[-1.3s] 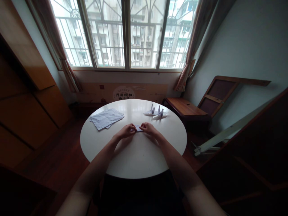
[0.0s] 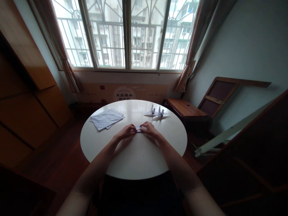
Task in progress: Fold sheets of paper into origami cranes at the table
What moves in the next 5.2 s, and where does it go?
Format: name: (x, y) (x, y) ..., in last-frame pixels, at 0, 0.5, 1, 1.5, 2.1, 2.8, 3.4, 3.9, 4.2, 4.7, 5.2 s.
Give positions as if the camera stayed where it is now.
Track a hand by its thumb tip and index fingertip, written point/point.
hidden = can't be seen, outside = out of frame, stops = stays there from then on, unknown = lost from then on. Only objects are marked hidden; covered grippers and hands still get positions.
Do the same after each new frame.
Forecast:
right hand: (140, 129)/(140, 127) (140, 129)/(140, 127) (140, 129)/(140, 127) (140, 129)/(140, 127) (140, 129)/(139, 126) (141, 127)/(137, 125) (139, 130)/(135, 128) (137, 133)/(133, 133) (136, 135)/(133, 133) (135, 135)/(133, 132) (137, 131)/(135, 131)

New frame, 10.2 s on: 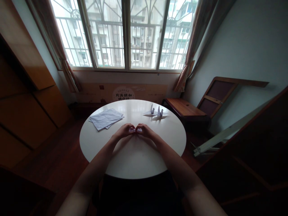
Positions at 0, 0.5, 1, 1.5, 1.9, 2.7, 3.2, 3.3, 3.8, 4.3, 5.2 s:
partly folded white paper crane: (135, 131) (135, 131) (135, 130) (136, 130) (139, 121) (137, 123) stops
left hand: (135, 132)/(135, 131) (135, 133)/(135, 131) (134, 132)/(137, 130) (134, 133)/(137, 127) (132, 121)/(130, 122) (136, 123)/(132, 123) (137, 125)/(136, 123) (137, 124)/(136, 123) (137, 124)/(135, 125) (138, 125)/(136, 126) (137, 123)/(136, 125)
right hand: (135, 133)/(135, 132) (135, 131)/(135, 132) (136, 132)/(135, 132) (137, 133)/(136, 133) (140, 122)/(141, 122) (139, 123)/(140, 124) (138, 124)/(140, 125) (138, 124)/(139, 125) (137, 125)/(138, 126) stops

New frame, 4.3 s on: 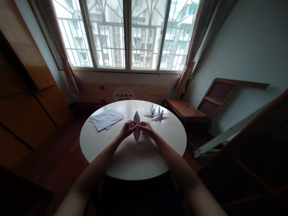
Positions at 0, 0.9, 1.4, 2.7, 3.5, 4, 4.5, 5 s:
partly folded white paper crane: (137, 126) (136, 125) (136, 126) (139, 125) (143, 122) stops
left hand: (139, 126)/(136, 127) (137, 124)/(136, 125) (137, 125)/(132, 122) (139, 128)/(139, 125) (140, 131)/(139, 129) (141, 131)/(139, 131) stops
right hand: (137, 126)/(139, 127) (138, 125)/(137, 126) (138, 126)/(140, 123) (138, 125)/(138, 128) (142, 120)/(143, 124) (142, 120)/(143, 123) (141, 120)/(141, 123) (143, 119)/(144, 123)

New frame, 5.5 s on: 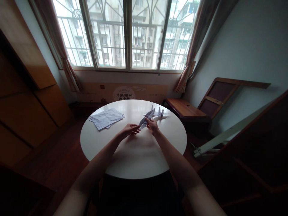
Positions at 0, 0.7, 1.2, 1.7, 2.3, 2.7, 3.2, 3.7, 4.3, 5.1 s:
partly folded white paper crane: (147, 119) (140, 122) (143, 121) (145, 120) (144, 121) (140, 122) (142, 123) (144, 121) (144, 121) (147, 120)
right hand: (144, 118)/(145, 121) (138, 122)/(139, 126) (142, 119)/(142, 124) (144, 118)/(145, 122) (143, 118)/(145, 122) (139, 123)/(139, 127) (140, 121)/(141, 125) (143, 119)/(144, 123) (143, 118)/(144, 122) (146, 116)/(148, 121)

